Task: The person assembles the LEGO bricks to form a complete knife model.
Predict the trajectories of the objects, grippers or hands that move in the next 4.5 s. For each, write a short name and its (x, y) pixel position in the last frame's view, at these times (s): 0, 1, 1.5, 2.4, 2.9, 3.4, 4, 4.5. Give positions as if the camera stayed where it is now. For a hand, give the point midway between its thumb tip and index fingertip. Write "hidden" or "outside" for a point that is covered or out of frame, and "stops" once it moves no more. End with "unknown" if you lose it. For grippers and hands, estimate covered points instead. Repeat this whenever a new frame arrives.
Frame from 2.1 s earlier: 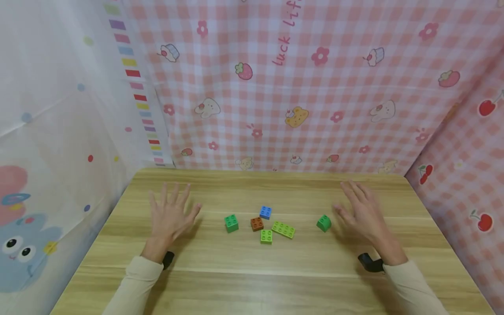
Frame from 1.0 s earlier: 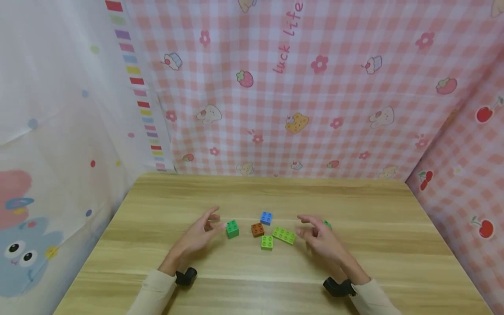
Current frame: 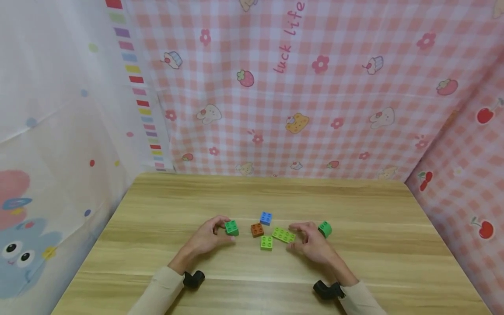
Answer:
long lime green brick: (284, 235) (285, 236) (285, 230) (258, 217) (240, 223) (234, 226) stops
right hand: (285, 233) (285, 234) (285, 229) (259, 215) (243, 220) (237, 224) (234, 225) (232, 226)

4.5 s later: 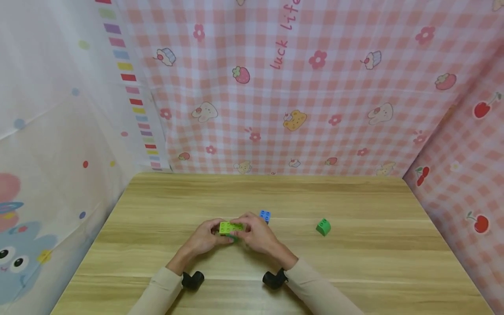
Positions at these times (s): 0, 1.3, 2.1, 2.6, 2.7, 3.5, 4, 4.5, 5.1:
right hand: (230, 225) (229, 224) (230, 225) (230, 225) (230, 225) (234, 222) (258, 221) (264, 231) (262, 236)

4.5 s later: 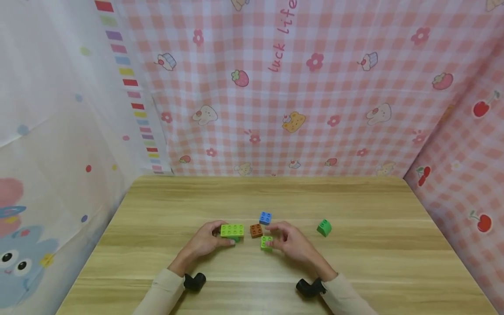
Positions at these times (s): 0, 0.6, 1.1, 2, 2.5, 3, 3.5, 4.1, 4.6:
lime green square brick: (266, 242) (266, 242) (267, 242) (267, 242) (266, 238) (258, 226) (247, 221) (236, 222) (232, 225)
right hand: (265, 233) (263, 237) (263, 239) (262, 239) (262, 235) (254, 224) (243, 220) (233, 221) (230, 224)

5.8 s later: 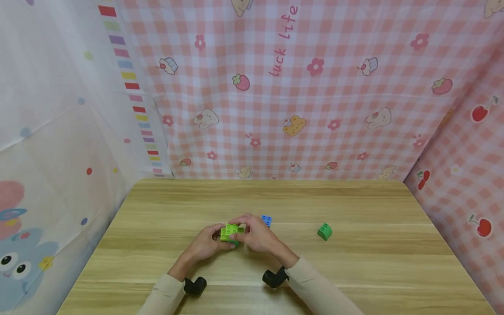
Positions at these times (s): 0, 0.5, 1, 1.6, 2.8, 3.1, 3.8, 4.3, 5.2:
right hand: (229, 228) (229, 228) (229, 228) (230, 228) (229, 228) (234, 224) (252, 224) (255, 228) (254, 231)

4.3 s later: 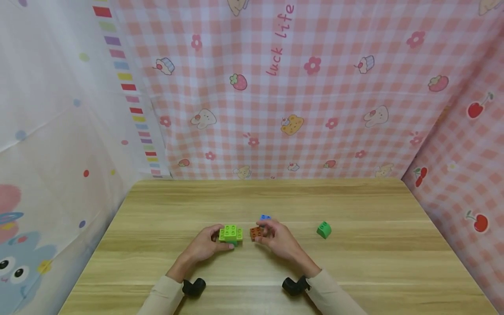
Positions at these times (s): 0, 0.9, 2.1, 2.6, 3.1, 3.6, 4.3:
brown square brick: (256, 233) (256, 234) (255, 230) (251, 224) (243, 219) (233, 223) (228, 227)
right hand: (255, 228) (254, 231) (253, 229) (250, 223) (241, 218) (231, 220) (226, 225)

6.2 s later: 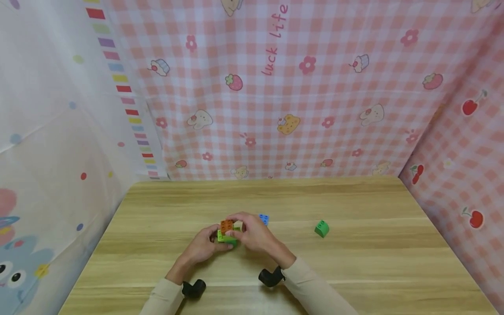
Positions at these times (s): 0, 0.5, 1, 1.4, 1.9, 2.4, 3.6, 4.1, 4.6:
right hand: (226, 223) (226, 225) (226, 225) (228, 225) (228, 225) (247, 206) (261, 215) stops

